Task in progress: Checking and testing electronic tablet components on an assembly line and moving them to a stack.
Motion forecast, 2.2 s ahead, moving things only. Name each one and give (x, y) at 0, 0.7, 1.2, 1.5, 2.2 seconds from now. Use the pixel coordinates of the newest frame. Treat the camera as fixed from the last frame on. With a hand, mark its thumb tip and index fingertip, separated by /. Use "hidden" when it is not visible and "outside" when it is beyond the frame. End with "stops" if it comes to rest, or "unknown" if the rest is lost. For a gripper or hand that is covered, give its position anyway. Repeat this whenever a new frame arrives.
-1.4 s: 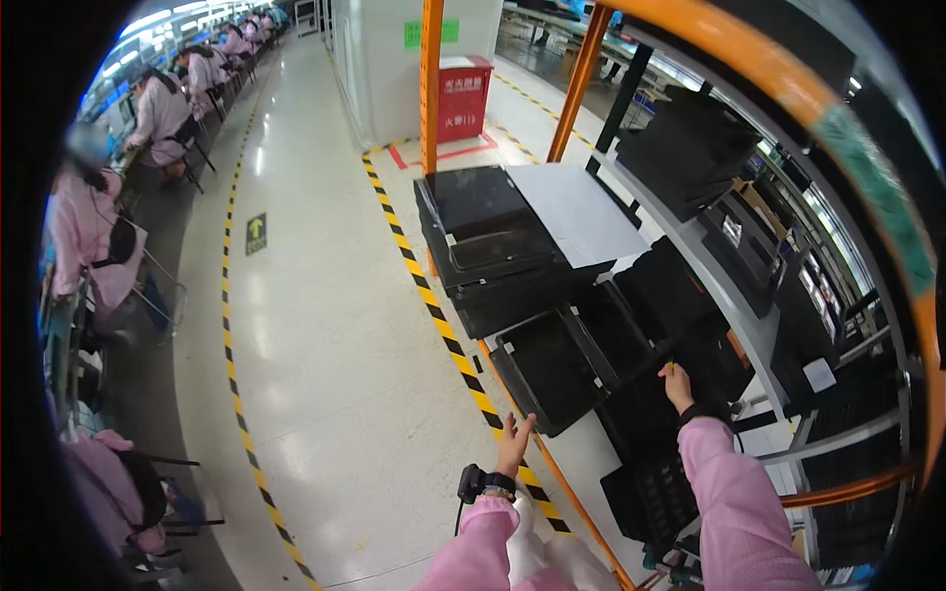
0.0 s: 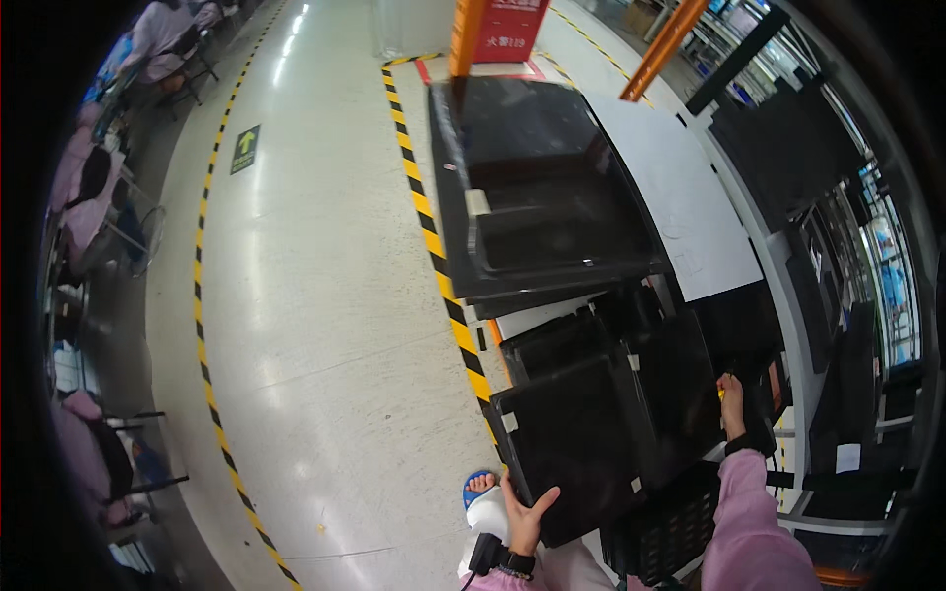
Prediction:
small yellow tool: (721, 392) outside hidden hidden hidden
right hand: (725, 374)/(718, 387) outside unknown

